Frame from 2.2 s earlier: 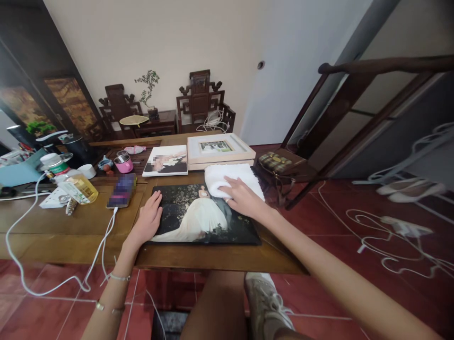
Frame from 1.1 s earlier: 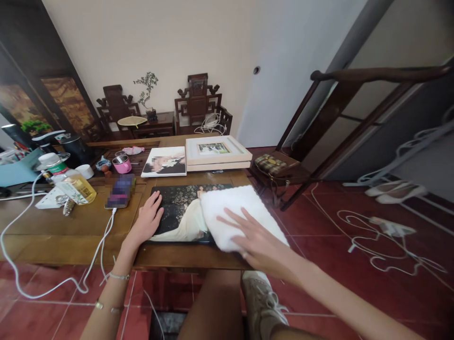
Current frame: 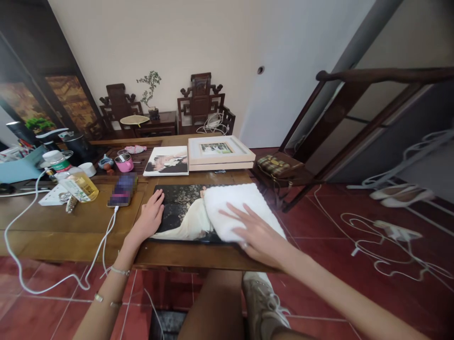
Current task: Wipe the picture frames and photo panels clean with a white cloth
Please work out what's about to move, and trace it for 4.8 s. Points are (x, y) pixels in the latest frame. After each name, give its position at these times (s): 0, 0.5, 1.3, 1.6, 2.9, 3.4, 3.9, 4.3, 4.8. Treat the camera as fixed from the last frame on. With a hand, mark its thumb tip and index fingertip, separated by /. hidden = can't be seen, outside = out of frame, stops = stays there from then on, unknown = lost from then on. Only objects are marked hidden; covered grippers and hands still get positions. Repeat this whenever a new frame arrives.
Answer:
white cloth: (240, 212) (240, 215) (238, 213) (234, 209) (222, 211) (216, 183) (209, 221) (208, 187) (217, 199)
right hand: (246, 239)/(231, 239) (243, 244)/(228, 244) (239, 241)/(225, 240) (239, 236)/(224, 234) (219, 240)/(205, 235) (205, 199)/(197, 195) (211, 256)/(194, 255) (194, 202)/(188, 200) (215, 221)/(204, 221)

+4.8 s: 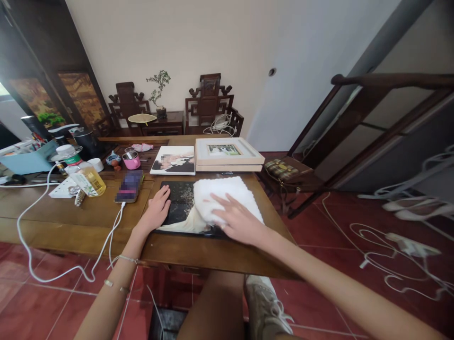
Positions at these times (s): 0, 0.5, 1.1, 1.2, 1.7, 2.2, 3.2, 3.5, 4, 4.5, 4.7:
white cloth: (225, 200) (207, 218) (198, 183) (199, 199) (218, 189) (200, 224) (195, 177) (243, 185) (246, 211) (246, 203) (254, 227)
right hand: (222, 222)/(210, 221) (197, 250)/(185, 245) (185, 198)/(180, 195) (187, 220)/(179, 219) (202, 203)/(196, 200) (198, 261)/(180, 256) (183, 179)/(182, 180) (233, 186)/(228, 189) (244, 230)/(239, 233) (242, 221)/(239, 225) (254, 252)/(253, 261)

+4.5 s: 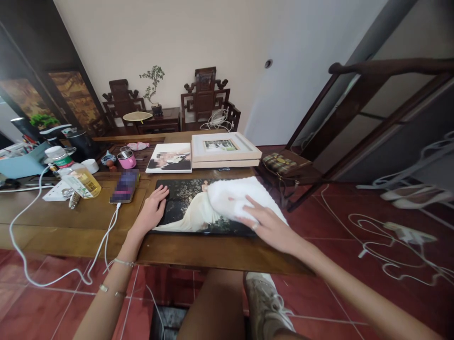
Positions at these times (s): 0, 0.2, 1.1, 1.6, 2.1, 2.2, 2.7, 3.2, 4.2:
white cloth: (243, 200) (250, 224) (249, 226) (239, 182) (244, 207) (238, 190) (245, 211) (232, 181) (226, 177)
right hand: (239, 219)/(236, 222) (250, 250)/(250, 259) (250, 255)/(250, 266) (231, 193)/(228, 197) (244, 229)/(236, 233) (235, 206)/(227, 209) (240, 234)/(233, 238) (226, 193)/(220, 195) (217, 189)/(213, 192)

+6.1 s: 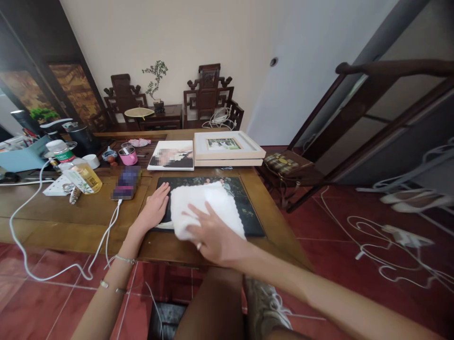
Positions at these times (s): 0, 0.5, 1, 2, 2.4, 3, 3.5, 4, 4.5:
white cloth: (206, 211) (206, 180) (202, 222) (219, 177) (243, 198) (237, 177) (247, 227) (240, 182) (239, 209)
right hand: (195, 237)/(185, 234) (189, 192)/(185, 190) (198, 259)/(183, 255) (208, 182)/(206, 188) (238, 219)/(237, 225) (228, 187)/(228, 193) (247, 254)/(249, 264) (229, 194)/(229, 199) (234, 231)/(231, 236)

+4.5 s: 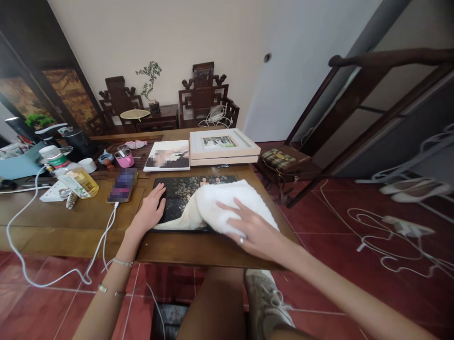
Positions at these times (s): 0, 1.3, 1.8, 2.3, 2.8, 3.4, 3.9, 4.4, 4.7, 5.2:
white cloth: (234, 207) (232, 184) (229, 193) (233, 201) (216, 179) (213, 214) (208, 188) (202, 179) (199, 185) (218, 187)
right hand: (230, 229)/(227, 234) (224, 200)/(222, 205) (225, 209)/(227, 217) (226, 220)/(223, 225) (205, 193)/(204, 198) (208, 238)/(199, 241) (195, 205)/(191, 209) (190, 198)/(184, 199) (184, 201)/(180, 202) (208, 198)/(200, 201)

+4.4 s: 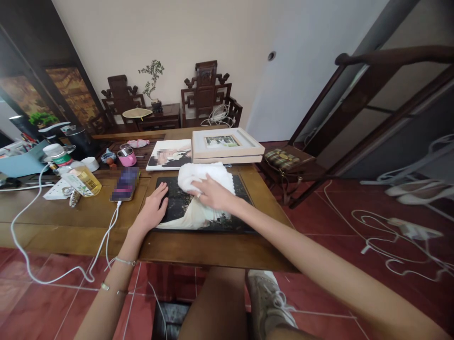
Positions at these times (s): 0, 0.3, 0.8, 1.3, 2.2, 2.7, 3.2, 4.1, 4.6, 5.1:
white cloth: (206, 178) (202, 184) (222, 186) (192, 200) (185, 174) (238, 186) (234, 185) (231, 174) (237, 224) (228, 176)
left hand: (168, 198)/(171, 187) (168, 198)/(171, 187) (168, 199)/(171, 188) (161, 189)/(164, 179) (169, 199)/(172, 189) stops
right hand: (193, 197)/(187, 199) (187, 201)/(183, 201) (211, 198)/(203, 200) (174, 225)/(170, 225) (166, 179)/(170, 186) (230, 201)/(231, 209) (228, 200)/(225, 206) (219, 189)/(220, 192) (252, 258)/(230, 260) (238, 188)/(212, 189)

